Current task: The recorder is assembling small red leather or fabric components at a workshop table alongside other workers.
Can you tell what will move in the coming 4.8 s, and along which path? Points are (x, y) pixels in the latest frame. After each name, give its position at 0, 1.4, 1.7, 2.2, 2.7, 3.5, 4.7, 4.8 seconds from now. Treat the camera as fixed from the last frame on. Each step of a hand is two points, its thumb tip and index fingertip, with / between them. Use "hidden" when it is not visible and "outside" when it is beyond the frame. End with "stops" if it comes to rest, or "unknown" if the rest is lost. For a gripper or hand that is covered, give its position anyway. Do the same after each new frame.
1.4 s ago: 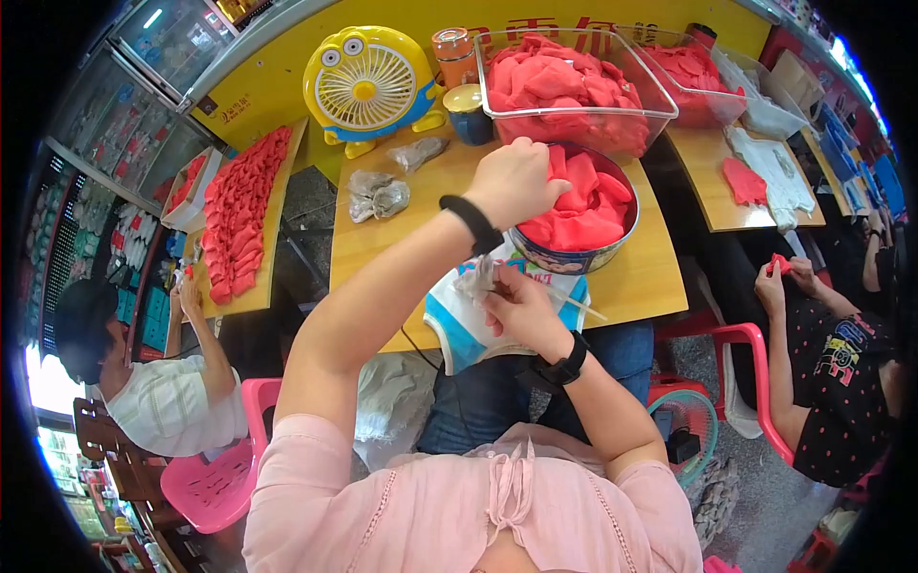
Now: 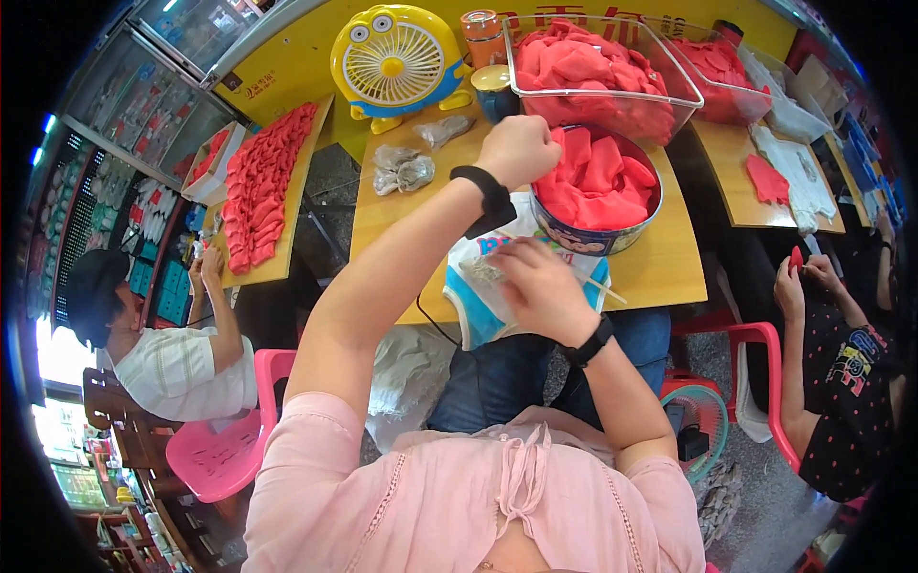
red fabric pouch: hidden (494, 232) (502, 238) (506, 242) (508, 251) (511, 246) (497, 274) (495, 277)
small clear bag of filling: (486, 269) (503, 268) (513, 271) (526, 269) (527, 274) (523, 282) (511, 284) (511, 282)
left hand: (552, 147)/(542, 144) (490, 246)/(486, 248) (495, 254)/(496, 260) (505, 263)/(503, 267) (512, 273)/(509, 275) (510, 267)/(502, 267) (497, 267)/(497, 265) (497, 266)/(497, 262)
right hand: (511, 280)/(498, 261) (519, 271)/(512, 254) (513, 269)/(509, 252) (526, 258)/(524, 244) (518, 260)/(520, 255) (521, 260)/(519, 259) (518, 276)/(516, 261) (517, 278)/(515, 261)

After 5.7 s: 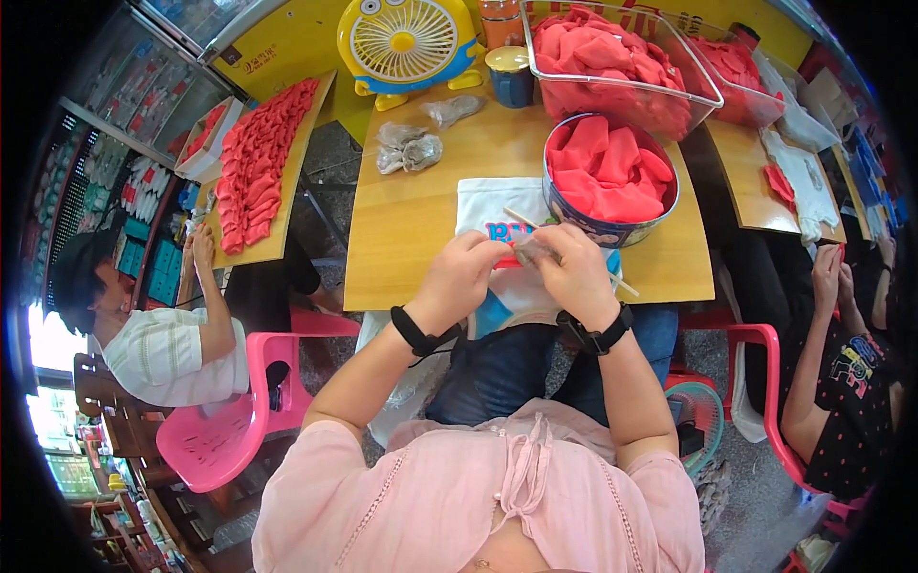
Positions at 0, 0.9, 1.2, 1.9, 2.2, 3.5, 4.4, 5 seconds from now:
red fabric pouch: (506, 261) (495, 266) (495, 262) (502, 250) (491, 253) (524, 221) (494, 254) (501, 261)
small clear bag of filling: (528, 251) (511, 264) (510, 256) (517, 261) (509, 258) (531, 257) (522, 245) (525, 244)
right hand: (536, 254)/(535, 239) (525, 268)/(513, 260) (517, 261)/(515, 254) (520, 260)/(519, 250) (524, 268)/(503, 246) (522, 245)/(519, 234) (518, 270)/(515, 225) (526, 255)/(524, 235)

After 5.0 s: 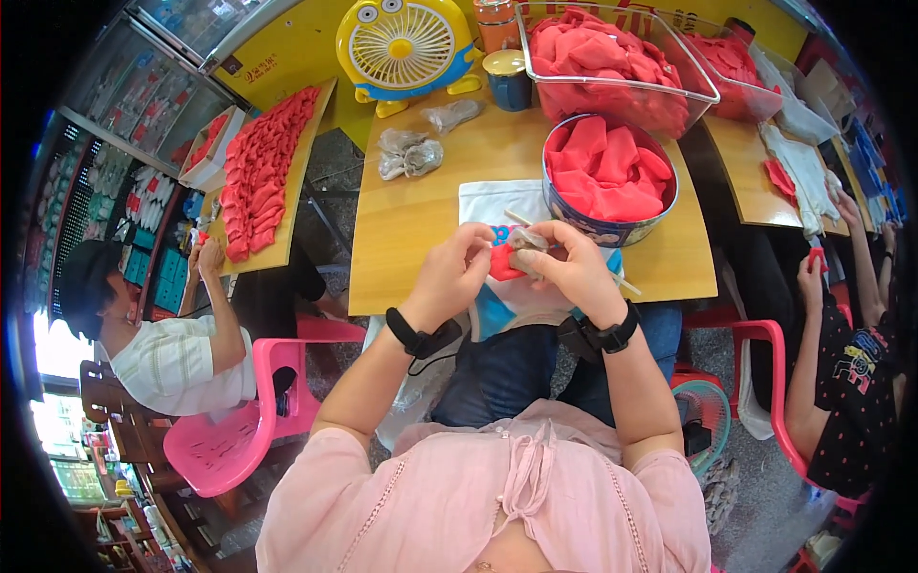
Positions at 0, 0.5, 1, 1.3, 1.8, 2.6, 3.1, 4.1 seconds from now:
red fabric pouch: (503, 264) (511, 268) (511, 271) (509, 277) (508, 275) (544, 254) (529, 256) (519, 267)
small clear bag of filling: (526, 246) (521, 252) (517, 249) (517, 250) (517, 247) (522, 231) (513, 247) (512, 259)
left hand: (488, 256)/(491, 252) (489, 271)/(496, 263) (489, 265)/(488, 260) (493, 275)/(493, 268) (492, 261)/(500, 252) (500, 262)/(506, 253) (490, 271)/(498, 266) (492, 282)/(502, 273)

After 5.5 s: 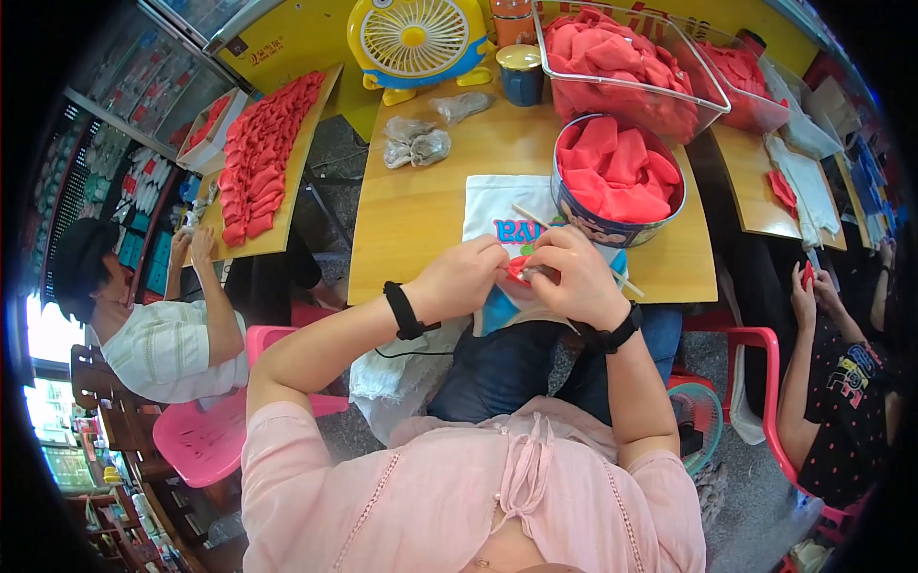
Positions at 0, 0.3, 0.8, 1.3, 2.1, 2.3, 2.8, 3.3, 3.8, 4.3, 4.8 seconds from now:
red fabric pouch: (518, 271) (525, 277) (536, 276) (534, 259) (531, 262) (525, 264) (524, 263) (532, 266) (515, 254) (522, 241) (523, 242)
left hand: (498, 277)/(500, 270) (506, 278)/(511, 273) (512, 287)/(523, 270) (516, 284)/(514, 272) (507, 276)/(508, 269) (509, 271)/(505, 261) (510, 275)/(503, 260) (504, 277)/(496, 265) (512, 242)/(508, 229) (519, 234)/(515, 228) (526, 228)/(523, 225)
right hand: (537, 273)/(533, 268) (535, 266)/(535, 258) (558, 273)/(556, 257) (561, 254)/(562, 251) (543, 261)/(538, 249) (541, 263)/(537, 257) (543, 256)/(544, 250) (530, 269)/(530, 256) (521, 259)/(519, 247) (528, 258)/(520, 238) (533, 256)/(523, 238)

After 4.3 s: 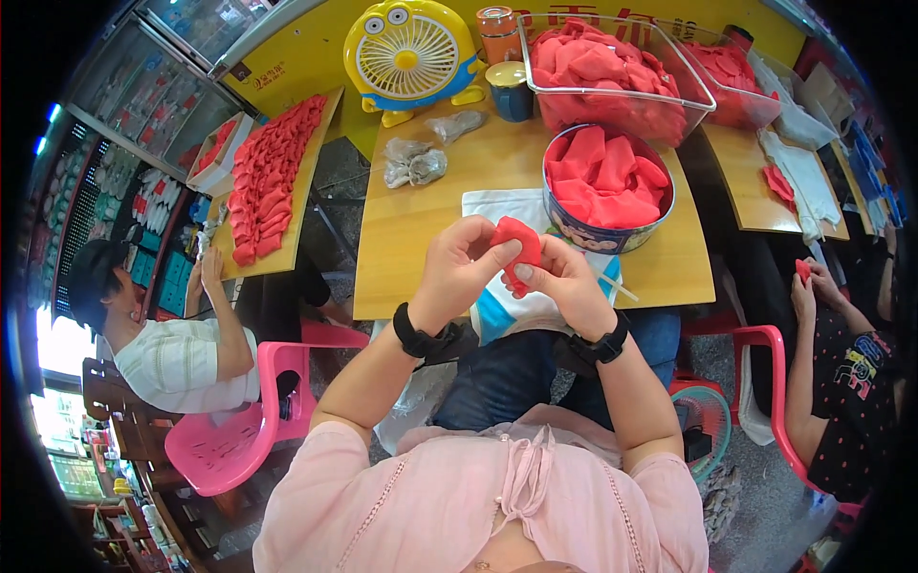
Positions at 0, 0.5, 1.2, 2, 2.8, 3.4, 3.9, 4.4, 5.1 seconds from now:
red fabric pouch: (515, 252) (515, 253) (514, 250) (527, 239) (520, 252) (525, 252) (531, 268) (501, 264) (507, 251)
left hand: (511, 245)/(508, 240) (517, 239)/(516, 237) (505, 227)/(520, 229) (522, 261)/(517, 240) (514, 244)/(510, 237) (481, 231)/(499, 240) (522, 280)/(530, 275) (494, 245)/(512, 231) (500, 225)/(534, 220)
right hand: (521, 268)/(513, 250) (526, 266)/(516, 249) (512, 283)/(516, 248) (539, 258)/(540, 264) (536, 252)/(532, 242) (534, 261)/(535, 235) (543, 250)/(545, 223) (518, 278)/(521, 256) (508, 293)/(509, 273)

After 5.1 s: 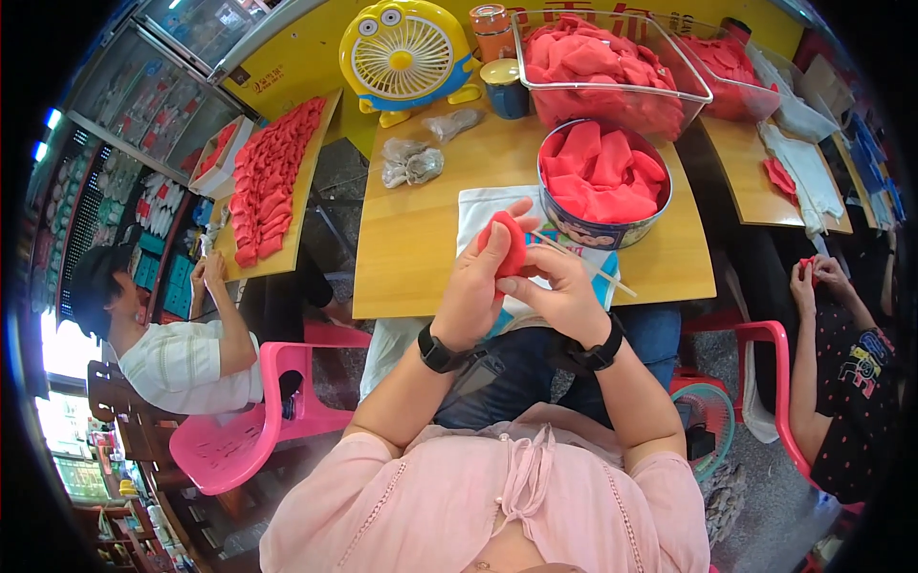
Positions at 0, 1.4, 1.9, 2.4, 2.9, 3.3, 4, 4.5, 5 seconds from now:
red fabric pouch: (503, 248) (521, 243) (524, 258) (530, 247) (515, 230) (517, 244) (520, 277) (507, 266) (495, 277)
left hand: (495, 222)/(531, 216) (508, 265)/(515, 258) (502, 291)/(516, 285) (517, 272)/(527, 265) (497, 247)/(506, 244) (487, 252)/(499, 242) (510, 276)/(510, 268) (495, 260)/(496, 253) (482, 245)/(490, 251)
right hand: (505, 290)/(506, 270) (531, 261)/(529, 256) (522, 236)/(518, 226) (525, 216)/(525, 213) (526, 224)/(531, 214) (523, 257)/(533, 237) (525, 241)/(518, 248) (512, 269)/(514, 258) (495, 288)/(500, 271)

